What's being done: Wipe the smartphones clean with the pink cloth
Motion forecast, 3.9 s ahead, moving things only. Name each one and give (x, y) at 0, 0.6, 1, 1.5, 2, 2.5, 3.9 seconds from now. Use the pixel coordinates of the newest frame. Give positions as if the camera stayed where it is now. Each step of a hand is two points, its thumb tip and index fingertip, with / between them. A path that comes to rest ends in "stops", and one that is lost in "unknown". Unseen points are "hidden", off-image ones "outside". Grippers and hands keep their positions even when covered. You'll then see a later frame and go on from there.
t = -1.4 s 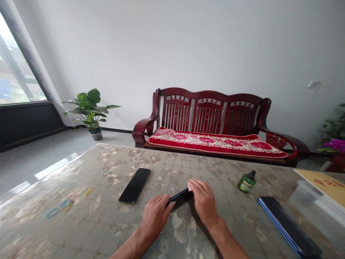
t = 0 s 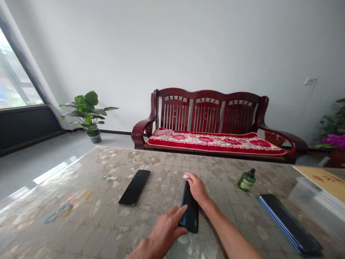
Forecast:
small pink cloth: (187, 177) (184, 178) (185, 178) (190, 196) (190, 198) (189, 196) (192, 194)
left hand: (182, 231)/(187, 208) (186, 234)/(192, 213) (187, 235)/(190, 214) (191, 231)/(193, 216) stops
right hand: (188, 178)/(184, 175) (185, 179)/(180, 177) (187, 179)/(183, 177) (195, 200)/(186, 196) (195, 202)/(186, 198) (194, 198)/(186, 197) (198, 196)/(189, 196)

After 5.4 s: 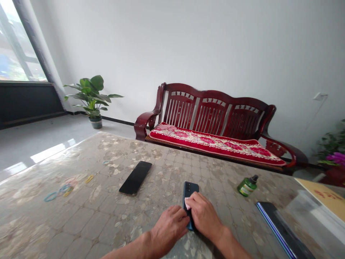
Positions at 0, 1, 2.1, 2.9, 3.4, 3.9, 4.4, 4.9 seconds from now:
dark blue smartphone: (191, 205) (193, 207) (193, 203) (192, 202) (192, 203) (190, 202) (191, 196) (183, 196)
small pink cloth: (188, 203) (194, 185) (191, 216) (185, 222) (185, 225) (184, 229) (199, 177) (202, 197)
left hand: (191, 228)/(186, 227) (191, 228)/(186, 232) (186, 220)/(187, 225) (195, 185)/(193, 180) (195, 183)/(193, 179) (192, 185)/(188, 184) (182, 177)/(179, 180) (171, 187)/(167, 188)
right hand: (193, 206)/(188, 211) (189, 191)/(190, 182) (193, 218)/(186, 217) (188, 226)/(180, 223) (187, 228)/(180, 227) (186, 233)/(178, 233) (201, 178)/(196, 172) (205, 199)/(197, 194)

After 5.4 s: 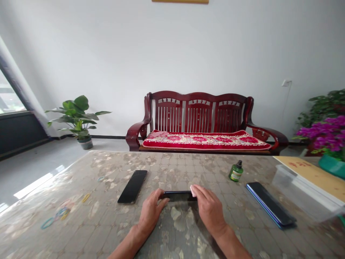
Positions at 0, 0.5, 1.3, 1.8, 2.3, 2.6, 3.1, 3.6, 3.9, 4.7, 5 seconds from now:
dark blue smartphone: (178, 196) (181, 197) (184, 194) (185, 194) (181, 192) (183, 192) (181, 191) (181, 193) (181, 192) (176, 192) (175, 194)
small pink cloth: (193, 191) (180, 194) (201, 187) (199, 186) (194, 184) (197, 185) (198, 185) (199, 184) (199, 184) (191, 185) (186, 187)
left hand: (166, 199)/(164, 200) (170, 201)/(168, 204) (175, 196)/(175, 194) (172, 197)/(173, 197) (170, 195)/(170, 196) (171, 195)/(171, 196) (170, 194)/(171, 188) (170, 207)/(174, 182) (170, 204)/(174, 182) (174, 193)/(172, 194) (175, 195)/(173, 196)
right hand: (199, 195)/(190, 188) (186, 198)/(179, 190) (201, 187)/(197, 184) (200, 187)/(197, 183) (198, 188)/(193, 181) (198, 187)/(194, 181) (195, 187)/(192, 184) (196, 183)/(193, 187) (197, 183)/(193, 181) (194, 190)/(189, 183) (192, 192)/(186, 183)

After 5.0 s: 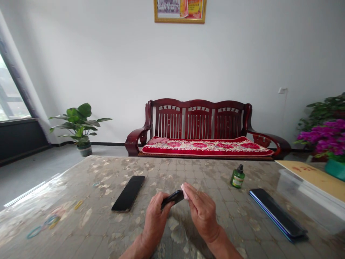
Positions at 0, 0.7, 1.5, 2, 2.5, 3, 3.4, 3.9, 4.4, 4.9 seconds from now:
dark blue smartphone: (173, 199) (173, 200) (182, 200) (178, 200) (179, 201) (182, 201) (184, 210) stops
small pink cloth: (184, 191) (188, 198) (176, 201) (192, 188) (192, 187) (197, 186) (196, 189) (192, 187) (185, 183) (183, 192)
left hand: (172, 200)/(170, 202) (171, 201)/(170, 197) (174, 206)/(177, 205) (170, 205)/(174, 204) (170, 205)/(174, 204) (172, 209)/(174, 206) (179, 225)/(185, 215) (178, 235)/(185, 213) (180, 233)/(187, 220) (182, 236)/(189, 225)
right hand: (190, 196)/(184, 187) (183, 199)/(182, 189) (181, 204)/(174, 197) (197, 192)/(190, 184) (196, 192)/(190, 184) (200, 186)/(195, 185) (197, 187)/(193, 187) (194, 186)/(189, 187) (188, 183)/(184, 184) (187, 194)/(181, 194)

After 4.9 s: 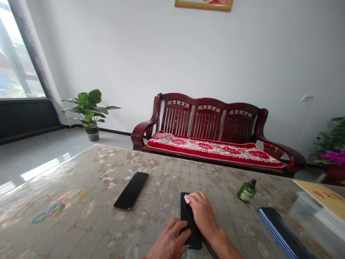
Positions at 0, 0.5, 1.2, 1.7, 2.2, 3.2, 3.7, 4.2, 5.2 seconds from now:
small pink cloth: (187, 199) (184, 195) (185, 208) (191, 206) (192, 199) (192, 201) (190, 196) (184, 193) (186, 198)
right hand: (192, 201)/(185, 199) (188, 198)/(182, 199) (191, 211)/(183, 209) (197, 210)/(187, 205) (198, 204)/(190, 199) (198, 206)/(189, 201) (195, 200)/(188, 199) (189, 197)/(182, 196) (192, 202)/(185, 202)

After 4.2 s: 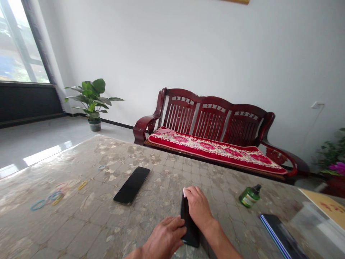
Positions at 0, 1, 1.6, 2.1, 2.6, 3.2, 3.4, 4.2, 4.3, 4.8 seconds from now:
small pink cloth: (185, 192) (187, 198) (193, 195) (194, 196) (194, 196) (186, 198) (184, 213) (194, 195) stops
right hand: (189, 196)/(183, 195) (193, 202)/(185, 202) (199, 200)/(190, 198) (199, 200)/(191, 199) (198, 200)/(191, 200) (191, 202)/(185, 204) (188, 216)/(183, 221) (199, 198)/(192, 200) (199, 203)/(193, 206) (198, 200)/(192, 203)

